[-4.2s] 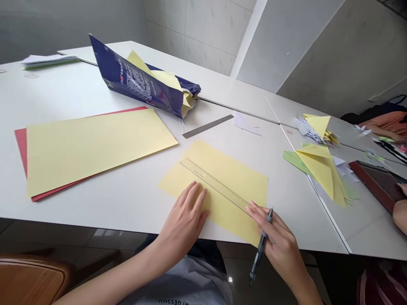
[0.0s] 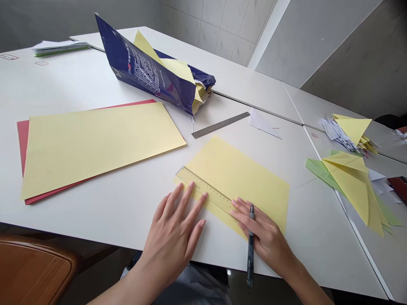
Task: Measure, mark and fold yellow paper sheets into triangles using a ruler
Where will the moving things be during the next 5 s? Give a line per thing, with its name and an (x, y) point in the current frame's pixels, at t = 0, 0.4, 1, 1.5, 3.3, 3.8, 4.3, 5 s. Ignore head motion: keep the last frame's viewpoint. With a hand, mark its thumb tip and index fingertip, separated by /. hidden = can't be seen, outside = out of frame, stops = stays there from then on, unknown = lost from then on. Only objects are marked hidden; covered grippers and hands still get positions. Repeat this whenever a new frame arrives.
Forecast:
clear plastic ruler: (218, 197) (217, 197) (218, 198) (227, 196) (229, 201) (228, 201) (227, 203) (225, 205)
black pen: (251, 245) (251, 244) (266, 252) (300, 271) hidden hidden outside (290, 248)
left hand: (202, 223)/(208, 195) (202, 223)/(207, 195) (202, 221)/(208, 192) (205, 216)/(215, 190) (210, 206)/(209, 180) (209, 207)/(208, 182) (207, 206)/(207, 184) (205, 208)/(207, 186)
right hand: (245, 224)/(229, 213) (245, 224)/(230, 213) (257, 230)/(247, 217) (290, 248)/(287, 237) unknown

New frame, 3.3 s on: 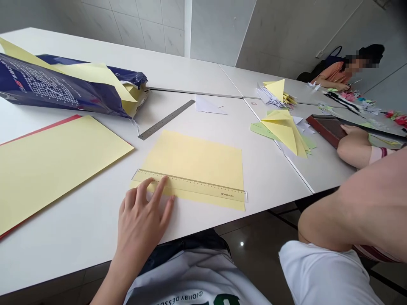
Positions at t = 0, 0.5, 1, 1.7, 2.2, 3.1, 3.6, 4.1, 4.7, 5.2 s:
black pen: hidden hidden (281, 203) (246, 198) (263, 209) (239, 213) (239, 213) (240, 212) (242, 209) (239, 209)
left hand: (171, 197)/(165, 177) (171, 198)/(165, 178) (170, 199)/(165, 180) (170, 202)/(165, 183) (170, 201)/(166, 182) (166, 202)/(160, 184) stops

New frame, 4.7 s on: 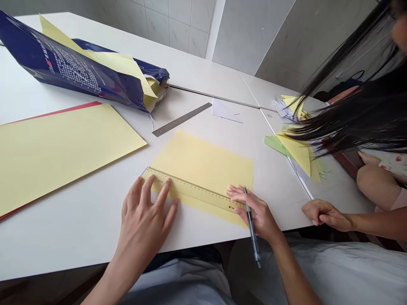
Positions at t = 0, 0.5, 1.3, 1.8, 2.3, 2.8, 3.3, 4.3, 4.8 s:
clear plastic ruler: (193, 191) (194, 192) (198, 197) (199, 198) (199, 199) (199, 199) (196, 191) (197, 187) (198, 187)
black pen: (252, 227) (251, 228) (264, 221) (265, 221) (264, 221) (265, 221) (272, 214) (273, 209) (274, 209)
left hand: (174, 201)/(169, 182) (174, 201)/(169, 182) (172, 203)/(168, 183) (173, 203)/(169, 183) (173, 204)/(169, 183) (172, 203)/(169, 184) (184, 198)/(176, 178) (191, 196)/(181, 176) (191, 196)/(183, 175)
right hand: (235, 210)/(230, 202) (232, 204)/(227, 203) (247, 204)/(246, 202) (247, 204)/(246, 202) (247, 204)/(246, 202) (246, 205)/(245, 202) (251, 202)/(248, 197) (257, 198)/(251, 197) (256, 200)/(251, 197)

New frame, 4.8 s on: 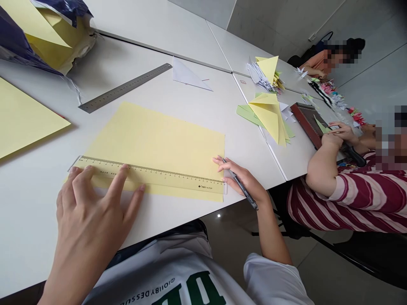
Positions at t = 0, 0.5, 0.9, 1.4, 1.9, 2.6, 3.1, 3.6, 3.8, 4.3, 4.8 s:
clear plastic ruler: (153, 177) (152, 177) (153, 177) (153, 177) (153, 177) (166, 191) stops
black pen: (240, 184) (241, 184) (240, 184) (240, 184) (241, 185) (240, 192) (238, 187) stops
left hand: (140, 190)/(129, 166) (145, 193)/(137, 168) (140, 190)/(129, 166) (142, 192)/(135, 166) (144, 190)/(128, 166) (135, 197)/(122, 176) (132, 199)/(120, 178) stops
right hand: (223, 178)/(218, 176) (223, 178)/(218, 177) (224, 177)/(218, 177) (223, 179)/(218, 177) (223, 179)/(218, 177) (222, 188)/(219, 184) stops

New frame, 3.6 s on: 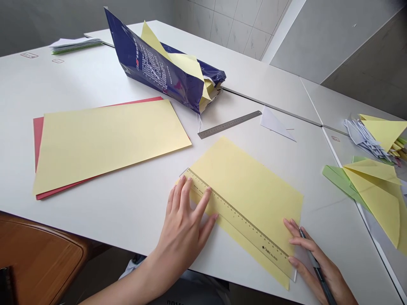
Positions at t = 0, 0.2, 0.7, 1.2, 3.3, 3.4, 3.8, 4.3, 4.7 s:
clear plastic ruler: (232, 219) (232, 218) (232, 218) (231, 217) (228, 197) (231, 199) (230, 209) (230, 213) (232, 220)
black pen: (318, 270) (318, 270) (318, 272) (318, 273) (343, 274) (343, 276) (388, 254) (309, 167) (300, 172)
right hand: (290, 257)/(287, 245) (289, 257)/(286, 245) (289, 255)/(287, 247) (288, 254)/(286, 246) (304, 246)/(297, 239) (302, 245)/(295, 239) (319, 209)/(309, 204) (291, 155)/(281, 150) (233, 142)/(232, 137)

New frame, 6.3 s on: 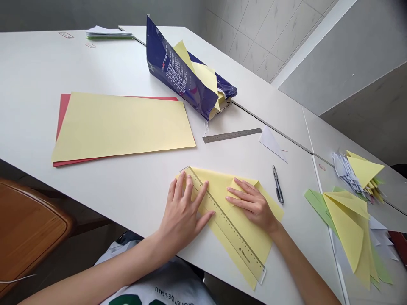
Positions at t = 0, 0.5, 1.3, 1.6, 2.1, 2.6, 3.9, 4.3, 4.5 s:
clear plastic ruler: (221, 222) (219, 215) (219, 208) (219, 209) (222, 220) (221, 222) (221, 222) (220, 220) (221, 218)
small yellow paper sheet: (235, 215) (233, 211) (234, 203) (233, 204) (235, 214) (234, 217) (233, 215) (233, 213) (234, 211)
right hand: (238, 200)/(226, 199) (241, 207)/(226, 201) (236, 193)/(239, 172) (235, 189)/(240, 171) (222, 192)/(219, 173) (211, 188)/(201, 171) (200, 181)/(192, 167) stops

